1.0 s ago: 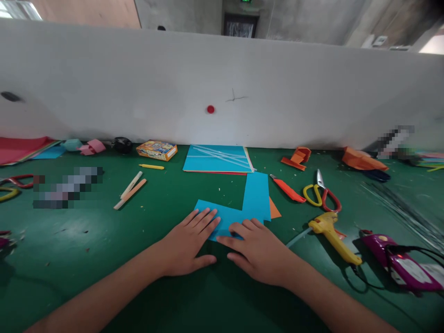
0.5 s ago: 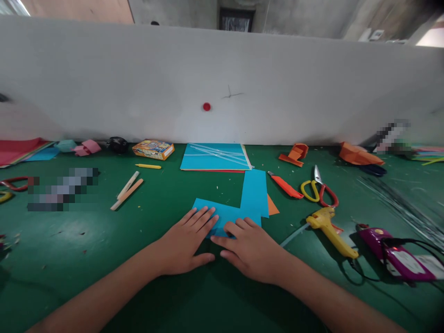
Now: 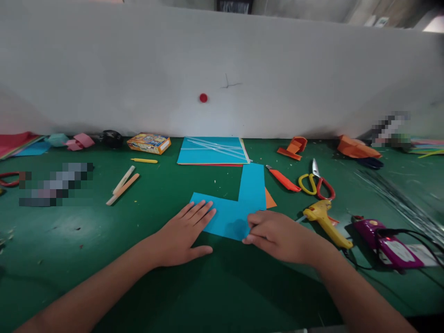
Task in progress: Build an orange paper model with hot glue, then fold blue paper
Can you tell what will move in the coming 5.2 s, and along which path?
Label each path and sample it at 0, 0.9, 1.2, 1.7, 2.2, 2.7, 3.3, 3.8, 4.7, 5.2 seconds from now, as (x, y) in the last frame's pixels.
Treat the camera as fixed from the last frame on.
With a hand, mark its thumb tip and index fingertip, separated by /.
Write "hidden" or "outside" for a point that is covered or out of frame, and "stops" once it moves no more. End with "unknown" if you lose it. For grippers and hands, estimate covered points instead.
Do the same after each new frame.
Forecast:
folded blue paper sheet: (222, 218) (222, 218) (223, 218) (224, 217) (223, 220) (218, 218) (217, 218) (211, 220) (215, 218) (227, 200)
left hand: (213, 250)/(216, 212) (212, 250)/(217, 213) (213, 250)/(217, 213) (213, 249)/(217, 212) (208, 244)/(216, 213) (207, 235)/(215, 222) (180, 237)/(195, 237) (163, 234)/(173, 235) (180, 227)/(184, 228) (189, 209)/(194, 202)
right hand: (246, 239)/(262, 249) (229, 255)/(218, 236) (236, 244)/(236, 246) (261, 245)/(269, 252) (253, 243)/(248, 242) (241, 237)/(232, 235) (244, 238)/(232, 236) (244, 244)/(230, 243) (244, 240)/(228, 235) (264, 197)/(263, 194)

